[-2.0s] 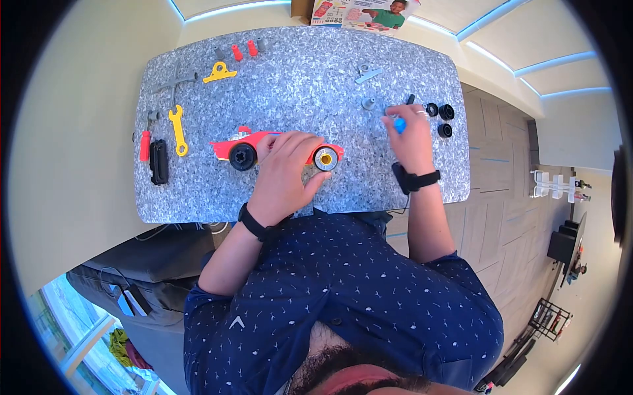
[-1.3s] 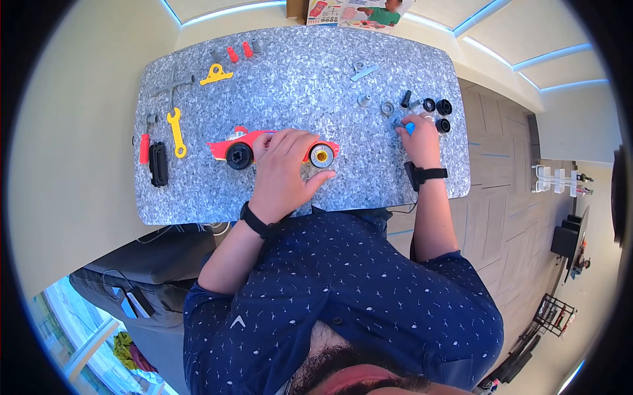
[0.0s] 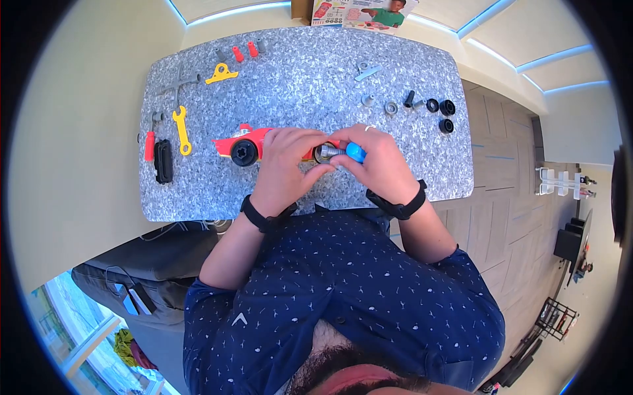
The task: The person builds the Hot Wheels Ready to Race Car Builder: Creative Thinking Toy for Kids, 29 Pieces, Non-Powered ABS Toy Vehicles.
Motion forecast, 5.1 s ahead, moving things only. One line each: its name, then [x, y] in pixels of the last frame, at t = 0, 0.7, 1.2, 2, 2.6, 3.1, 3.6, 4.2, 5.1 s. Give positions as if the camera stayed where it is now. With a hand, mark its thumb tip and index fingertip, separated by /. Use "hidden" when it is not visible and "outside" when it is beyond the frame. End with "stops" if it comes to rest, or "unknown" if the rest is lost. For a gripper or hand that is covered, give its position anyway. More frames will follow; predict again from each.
red and yellow toy car: [275, 144] [276, 144] [279, 144] [278, 145] [279, 145] [279, 145] [280, 145] [276, 143] [300, 121]
blue-handled toy screwdriver: [354, 152] [353, 152] [347, 140] [340, 141] [343, 146] [339, 145] [342, 143] [418, 125] [440, 124]
left hand: [330, 168]/[327, 140] [330, 171]/[322, 127] [339, 167]/[328, 140] [324, 157]/[327, 126] [325, 159]/[333, 132] [323, 160]/[331, 132] [322, 157]/[332, 132] [312, 164]/[324, 127] [270, 157]/[251, 131]
right hand: [335, 162]/[335, 140] [326, 164]/[324, 144] [369, 135]/[328, 127] [334, 151]/[323, 122] [334, 161]/[329, 134] [329, 164]/[328, 136] [324, 156]/[328, 130] [411, 123]/[429, 93] [426, 120]/[439, 117]

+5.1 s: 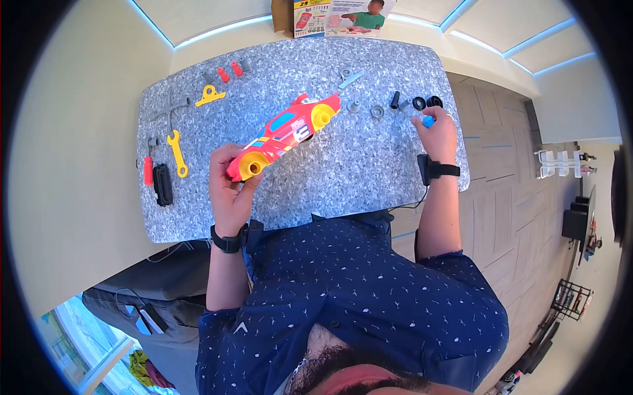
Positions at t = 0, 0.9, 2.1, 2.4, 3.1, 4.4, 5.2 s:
red and yellow toy car: [286, 135] [278, 136] [268, 138] [267, 139] [265, 139] [278, 142] [281, 141]
blue-handled toy screwdriver: [427, 121] [446, 116] [432, 115] [405, 118] [371, 111] [280, 174] [273, 184]
small black toy wheel: hidden [438, 113] [241, 170] [241, 169] [231, 170] [249, 183] [253, 185]
gray ring wheel rim: [377, 112] [377, 112] [377, 112] [377, 112] [344, 114] [256, 187] [255, 185]
left hand: [261, 173]/[240, 150] [262, 174]/[235, 157] [253, 172]/[225, 157] [250, 171]/[225, 156] [246, 173]/[231, 151] [274, 181]/[249, 160] [273, 184]/[253, 161]
right hand: [413, 119]/[426, 114] [431, 118]/[438, 105] [415, 114]/[425, 103] [390, 122]/[399, 109] [345, 119]/[343, 106] [263, 185]/[262, 173] [273, 192]/[260, 172]

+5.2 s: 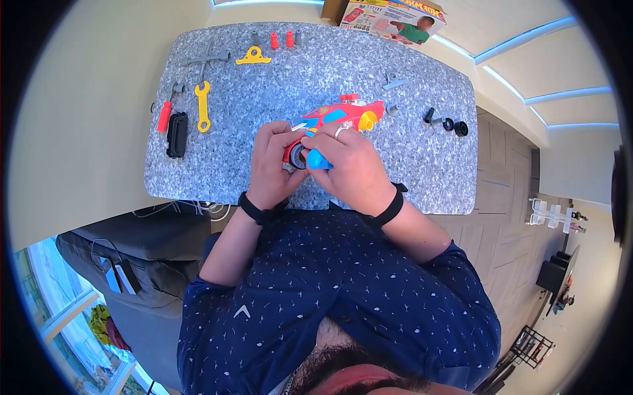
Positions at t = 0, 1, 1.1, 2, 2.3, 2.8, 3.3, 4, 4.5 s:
blue-handled toy screwdriver: [318, 160] [345, 151] [388, 136] [442, 130] [447, 128] [346, 159] [397, 156] [365, 146] [359, 153]
gray toy bolt: [437, 120] [437, 120] [437, 120] [437, 121] [413, 129] [319, 162] [313, 157] [307, 150] [308, 151]
small black toy wheel: [299, 155] [295, 149] [290, 146] [287, 144] [289, 145] [303, 157] [306, 156] [301, 151] [302, 151]
gray ring wheel rim: [299, 156] [295, 149] [290, 146] [287, 143] [290, 145] [304, 158] [307, 156] [302, 151] [303, 151]
left hand: [309, 161]/[300, 132] [311, 158]/[292, 127] [309, 154]/[288, 124] [305, 152]/[285, 124] [308, 153]/[288, 123] [301, 158]/[303, 134] [299, 155]/[302, 131] [298, 153]/[295, 127] [299, 154]/[296, 127]
right hand: [314, 168]/[308, 145] [315, 157]/[323, 135] [357, 131]/[368, 114] [433, 128]/[439, 113] [436, 122]/[446, 108] [319, 170]/[306, 161] [406, 166]/[413, 134] [361, 168]/[367, 154] [363, 172]/[355, 154]

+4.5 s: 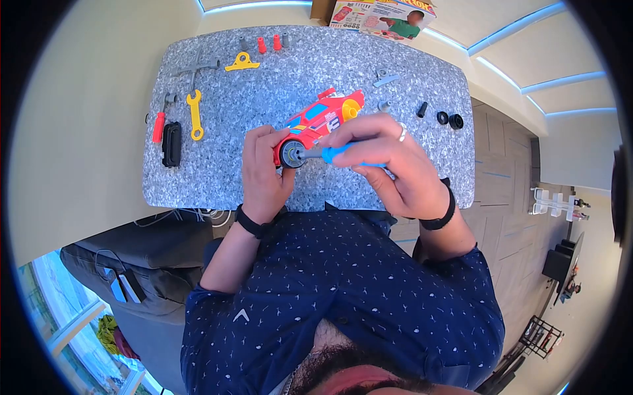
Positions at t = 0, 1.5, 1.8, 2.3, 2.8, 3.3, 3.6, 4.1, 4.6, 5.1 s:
red and yellow toy car: [316, 121] [324, 129] [324, 128] [326, 130] [307, 129] [306, 131] [312, 130] [311, 132] [314, 137] [315, 138]
blue-handled toy screwdriver: [342, 154] [355, 173] [363, 173] [348, 176] [468, 125] [469, 114] [438, 127] [381, 143] [386, 142] [448, 123]
gray toy bolt: [297, 154] [315, 166] [314, 166] [316, 171] [268, 150] [260, 148] [268, 144] [266, 146] [266, 141] [266, 136]
small black toy wheel: [292, 154] [308, 165] [308, 165] [310, 168] [264, 150] [257, 149] [263, 148] [262, 149] [261, 151] [261, 138]
gray ring wheel rim: [293, 154] [310, 165] [310, 165] [312, 169] [264, 151] [257, 149] [262, 147] [262, 149] [260, 152] [260, 139]
large black toy wheel: [456, 121] [456, 121] [456, 121] [456, 121] [456, 121] [463, 115] [430, 108] [355, 126] [355, 136] [360, 138]
left hand: [290, 157]/[284, 131] [294, 165]/[303, 142] [292, 166]/[303, 142] [291, 169]/[305, 145] [273, 150]/[266, 127] [279, 158]/[269, 128] [277, 165]/[273, 128] [280, 168]/[273, 130] [292, 167]/[283, 123] [345, 161]/[350, 124]
right hand: [348, 173]/[337, 155] [359, 183]/[359, 140] [353, 181]/[355, 139] [352, 189]/[360, 163] [454, 127]/[456, 124] [452, 118]/[461, 103] [408, 129]/[417, 97] [351, 153]/[359, 112] [359, 151]/[365, 128] [422, 122]/[436, 109]

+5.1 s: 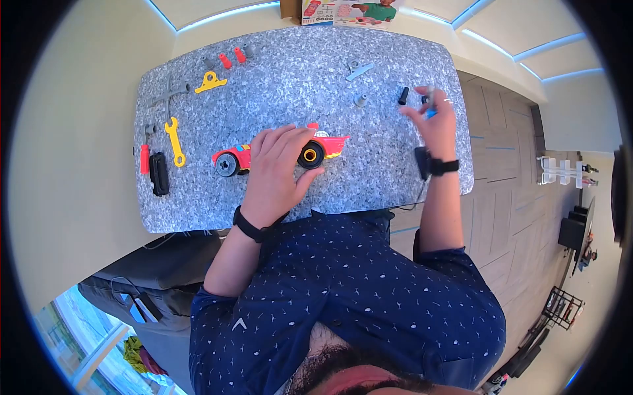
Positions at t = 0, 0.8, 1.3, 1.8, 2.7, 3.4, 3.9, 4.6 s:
blue-handled toy screwdriver: [431, 109] [401, 123] [334, 152] [334, 161] [340, 160] [403, 110] [415, 110] [347, 144]
large black toy wheel: [311, 155] [304, 160] [279, 170] [279, 169] [279, 169] [288, 168] [285, 165] [290, 170]
black ring wheel rim: [425, 100] [370, 123] [309, 161] stops
black toy bolt: [404, 96] [404, 96] [404, 96] [404, 96] [404, 96] [398, 101] [386, 101] [312, 163]
left hand: [317, 170]/[314, 132] [313, 178]/[313, 137] [309, 181]/[303, 137] unknown
right hand: [401, 111]/[415, 95] [373, 124]/[369, 112] [314, 160]/[312, 143] [309, 172]/[309, 151] [312, 181]/[310, 150] [387, 109]/[390, 92] [389, 105]/[384, 101] [329, 151]/[320, 124]

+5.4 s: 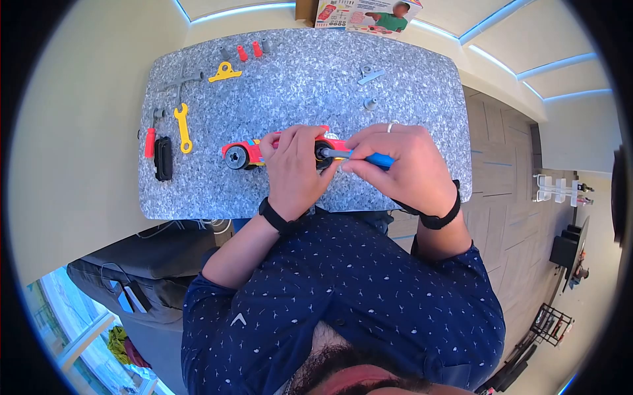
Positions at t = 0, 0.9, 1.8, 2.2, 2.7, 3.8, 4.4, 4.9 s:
red and yellow toy car: [288, 151] [282, 149] [284, 148] [284, 150] [285, 151] [277, 124] [238, 117] [257, 113]
blue-handled toy screwdriver: [368, 158] [325, 143] [332, 139] [332, 138] [331, 145] [377, 73] [361, 123] [331, 147]
small black toy wheel: [236, 157] [236, 156] [236, 156] [237, 157] [238, 157] hidden [256, 170] [280, 166]
large black toy wheel: [322, 153] [312, 156] hidden hidden hidden [265, 128] [192, 115] [215, 109]
black ring wheel rim: [323, 153] hidden hidden hidden hidden [265, 128] hidden hidden
black toy bolt: [323, 152] hidden hidden hidden hidden [269, 126] hidden hidden
gray toy bumper piece: [371, 75] [371, 75] [371, 75] [371, 75] [371, 75] [369, 74] [327, 133] [303, 154]
left hand: [334, 160]/[325, 133] [323, 158]/[321, 145] [321, 159]/[321, 147] [321, 160]/[320, 148] [313, 158]/[320, 143] [259, 152]/[244, 113] [244, 128]/[225, 110] [276, 134]/[240, 109]
right hand: [351, 168]/[359, 157] [319, 159]/[314, 129] [315, 160]/[317, 118] [314, 168]/[316, 121] [321, 164]/[313, 124] [370, 77]/[376, 67] [335, 142]/[339, 126] [300, 161]/[322, 139]

